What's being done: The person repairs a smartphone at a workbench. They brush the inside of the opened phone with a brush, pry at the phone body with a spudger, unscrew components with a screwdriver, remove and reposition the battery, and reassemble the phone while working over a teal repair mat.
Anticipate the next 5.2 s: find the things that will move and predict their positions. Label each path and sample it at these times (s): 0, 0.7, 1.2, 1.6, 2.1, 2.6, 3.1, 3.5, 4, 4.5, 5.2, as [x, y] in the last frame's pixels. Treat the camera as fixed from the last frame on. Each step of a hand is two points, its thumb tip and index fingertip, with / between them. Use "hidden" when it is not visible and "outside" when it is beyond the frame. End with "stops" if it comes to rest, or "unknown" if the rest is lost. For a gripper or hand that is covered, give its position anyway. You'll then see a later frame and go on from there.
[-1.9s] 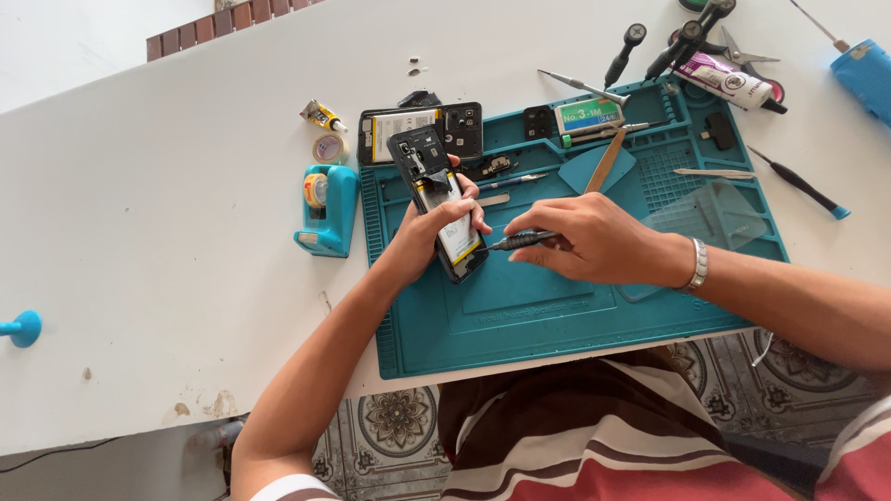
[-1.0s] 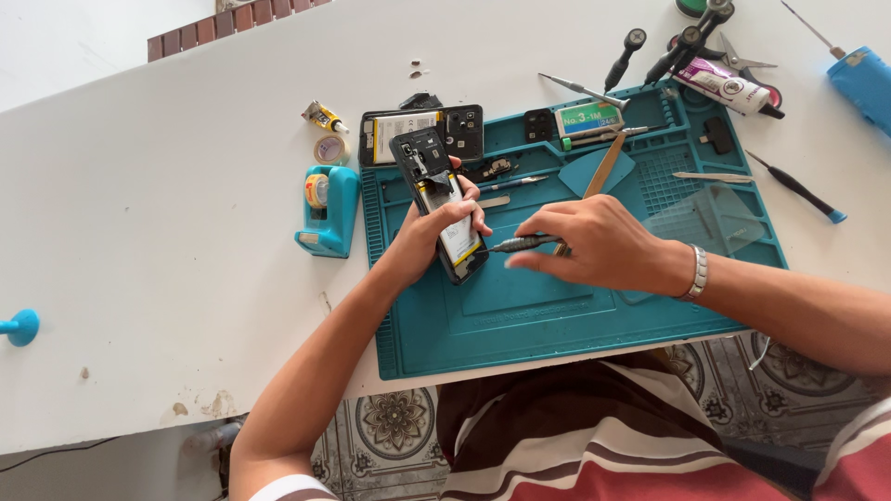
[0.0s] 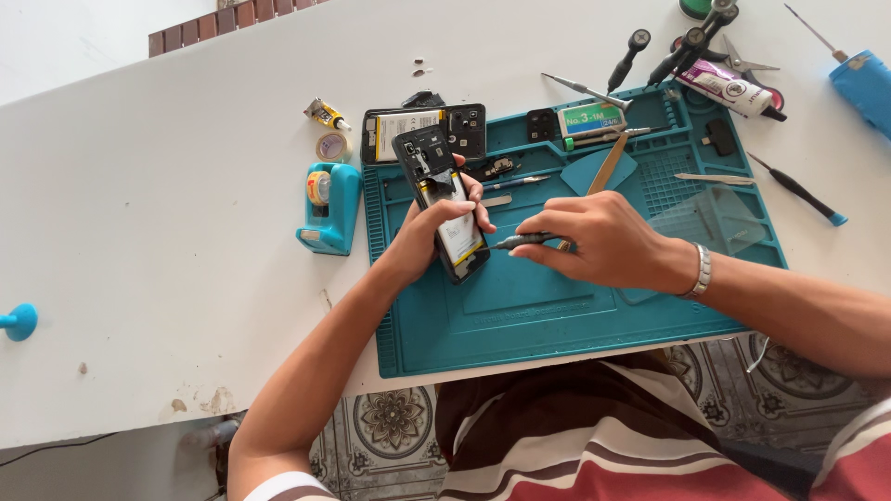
opened black smartphone with white battery: [441, 205] [472, 299] [490, 270] [503, 279] [507, 288] stops
black precision screwdriver with silver cap: [529, 239] [575, 158] [573, 162] [574, 159] [565, 167] [561, 174] [563, 180] [565, 179] [569, 188] [569, 185] [591, 150]
curved metal tweezers: [493, 200] [493, 200] [493, 200] [493, 200] [493, 200] [493, 200] [474, 204] [476, 208] [447, 167] [443, 169] [432, 177]
left hand: [463, 204]/[466, 156] [508, 292]/[506, 273] [504, 251]/[514, 197] [505, 232]/[484, 211] [506, 254]/[480, 221] [505, 231]/[479, 200] [474, 209]/[468, 199] [467, 208]/[463, 203] [443, 179]/[433, 174] [436, 177]/[433, 157] [493, 219]/[482, 196]
right hand: [522, 257]/[527, 235] [564, 168]/[571, 150] [562, 169]/[568, 153] [562, 164]/[569, 150] [555, 174]/[563, 161] [552, 182]/[559, 164] [552, 194]/[550, 177] [554, 193]/[553, 178] [549, 209]/[557, 199] [546, 212]/[549, 198] [563, 171]/[571, 154]

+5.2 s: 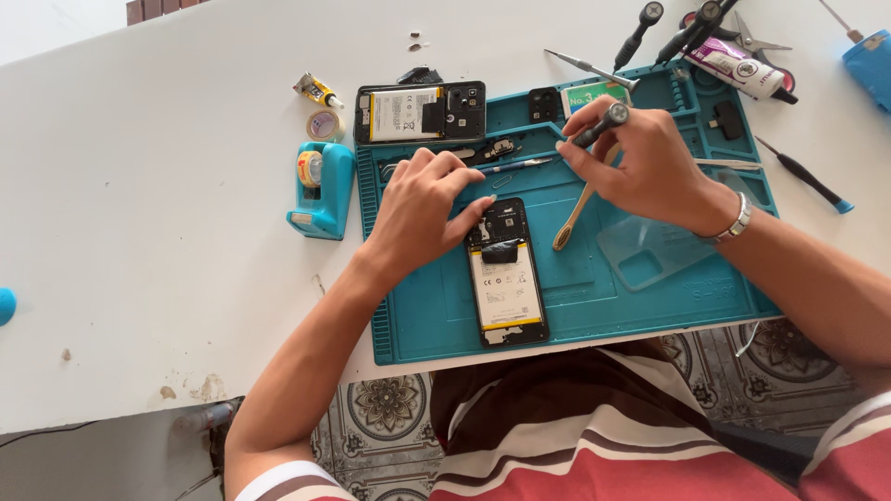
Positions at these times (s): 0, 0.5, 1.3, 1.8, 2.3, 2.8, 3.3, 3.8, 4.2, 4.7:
opened black smartphone with white battery: [505, 273] [505, 273] [506, 273] [508, 281] [493, 289] [500, 293] [524, 270] [523, 258] [516, 259] [523, 254]
black precision screwdriver with silver cap: [593, 132] [561, 192] [560, 196] [572, 183] [584, 179] [575, 202] [572, 190] [581, 185] [580, 181] [583, 170]
wooden-handled brush: [585, 198] [585, 198] [585, 198] [585, 198] [585, 198] [585, 198] [603, 130] [615, 126] [608, 129] [608, 129]
left hand: [491, 204]/[479, 180] [487, 202]/[475, 177] [517, 276]/[516, 194] [488, 351]/[532, 243] [482, 364]/[510, 247] [503, 359]/[505, 254] [572, 315]/[510, 239] [549, 297]/[517, 223] [493, 291]/[479, 211] [512, 298]/[509, 217]
right hand: [564, 154]/[572, 136] [542, 213]/[542, 198] [541, 222]/[543, 188] [555, 217]/[557, 170] [563, 211]/[567, 185] [561, 231]/[560, 219] [555, 208]/[552, 191] [565, 207]/[563, 197] [559, 206]/[562, 191] [560, 201]/[565, 187]

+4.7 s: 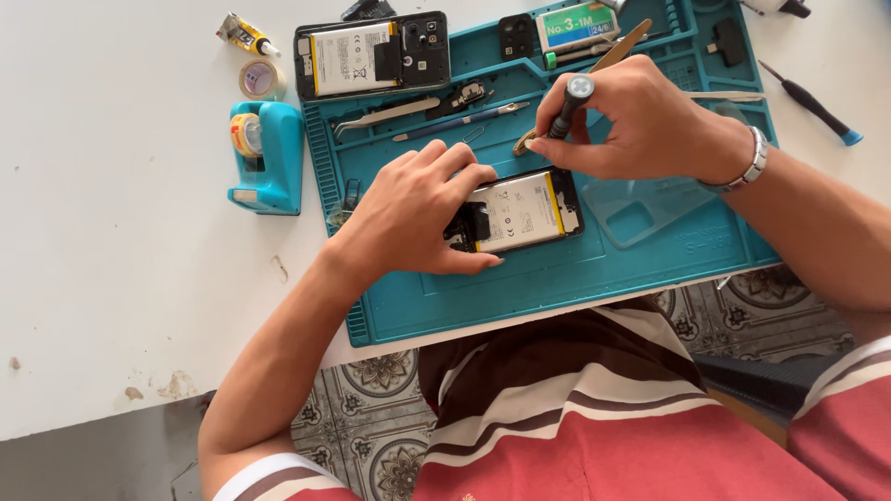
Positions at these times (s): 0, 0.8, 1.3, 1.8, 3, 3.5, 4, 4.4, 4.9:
opened black smartphone with white battery: [504, 214] [481, 222] stops
black precision screwdriver with silver cap: [565, 114] [552, 136] [547, 153] [544, 154] [543, 151] [553, 148] stops
left hand: [495, 262]/[486, 174] [472, 270]/[465, 185] [478, 273]/[465, 186] [487, 211]/[467, 160] [533, 221]/[520, 122] [507, 189]/[502, 186] [505, 190]/[515, 146] [503, 187]/[516, 152] [506, 172]/[512, 192]
right hand: [541, 152]/[546, 135] [532, 177]/[535, 151] [524, 194]/[538, 159] [533, 184]/[534, 134] [539, 158]/[543, 127] [539, 166]/[540, 139] [534, 176]/[540, 142] stops

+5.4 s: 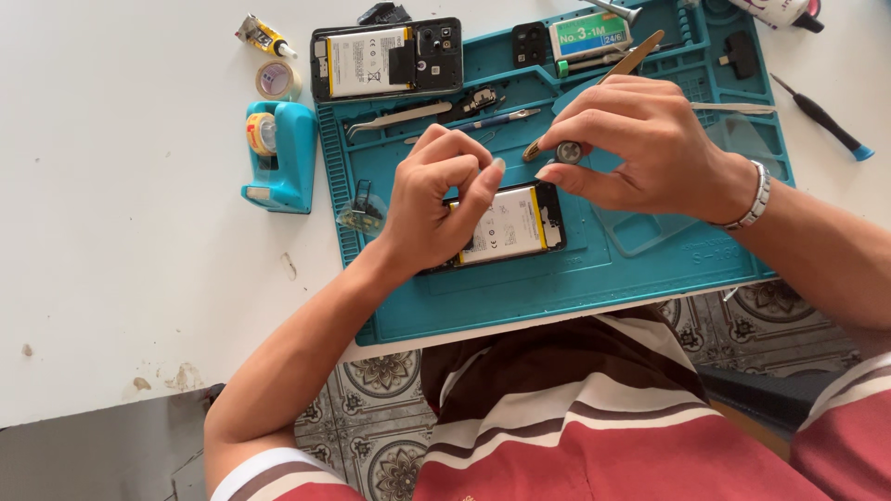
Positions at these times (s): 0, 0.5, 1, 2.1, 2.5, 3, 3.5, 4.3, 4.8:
left hand: [498, 173]/[468, 204] [513, 190]/[505, 163] [510, 185]/[502, 176] [487, 176]/[483, 168] [479, 173]/[481, 166] [470, 176]/[482, 170] [516, 189]/[513, 158] [502, 167]/[548, 168] [492, 146]/[524, 169]
right hand: [545, 188]/[551, 148] [551, 172]/[556, 136] [560, 149]/[569, 128] [551, 143]/[569, 132] [550, 161]/[567, 143] [548, 168]/[569, 146] [555, 166]/[564, 157] [551, 170]/[541, 143] [545, 173]/[542, 149]

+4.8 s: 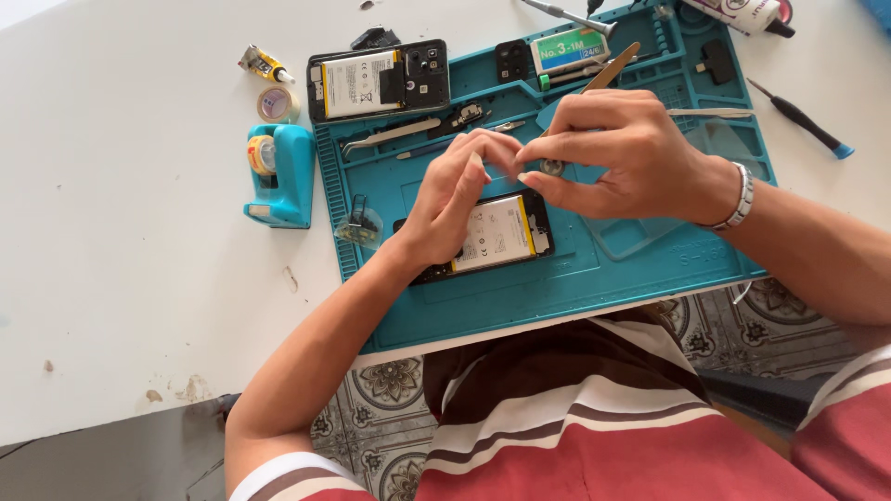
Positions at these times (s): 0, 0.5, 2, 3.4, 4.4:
black precision screwdriver with silver cap: [550, 167] [548, 164] [548, 157] [550, 143] [549, 130]
left hand: [479, 158]/[515, 179] [496, 175]/[526, 185] [527, 191]/[533, 176] [538, 175]/[534, 164] [529, 183]/[520, 160]
right hand: [535, 182]/[530, 159] [533, 188]/[537, 157] [534, 167]/[538, 135] [534, 124]/[548, 105] [553, 92]/[562, 85]

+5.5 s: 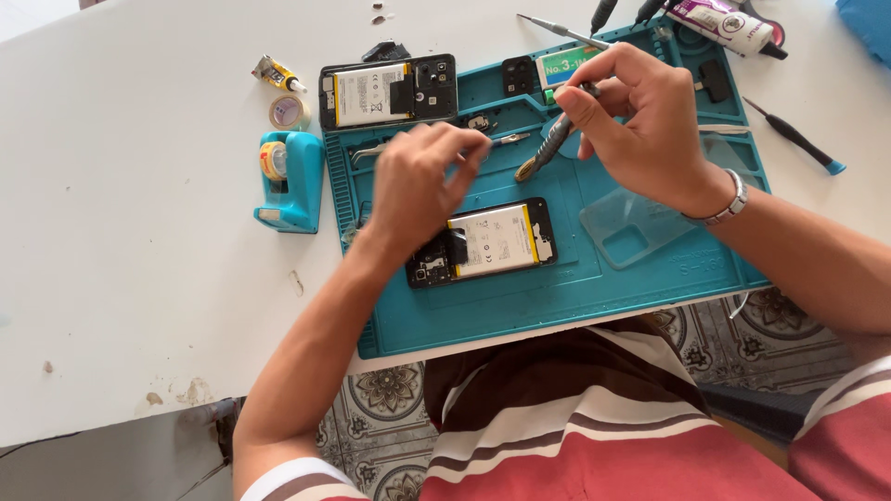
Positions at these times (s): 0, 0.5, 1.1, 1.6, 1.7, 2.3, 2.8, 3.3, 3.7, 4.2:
black precision screwdriver with silver cap: [560, 132] [551, 136] [549, 139] [549, 139] [549, 139] [558, 159] [559, 159] [542, 151] [546, 148] [547, 189]
curved metal tweezers: [373, 150] [397, 139] [424, 137] [425, 136] [427, 137] [369, 152] stops
left hand: [486, 152]/[484, 146] [443, 136]/[444, 134] [402, 139]/[413, 137] [407, 140]/[414, 135] [408, 137]/[412, 132] [489, 172]/[474, 133] [489, 175]/[473, 140] [493, 204]/[484, 179] [499, 199]/[491, 193] [486, 201]/[486, 195]
right hand: [560, 101]/[570, 92] [550, 113]/[564, 99] [546, 117]/[562, 104] [547, 118]/[562, 104] [548, 118]/[562, 103] [545, 133]/[559, 121] [546, 134]/[564, 123] [550, 136]/[562, 114] [552, 125]/[567, 112] [537, 178]/[544, 158]

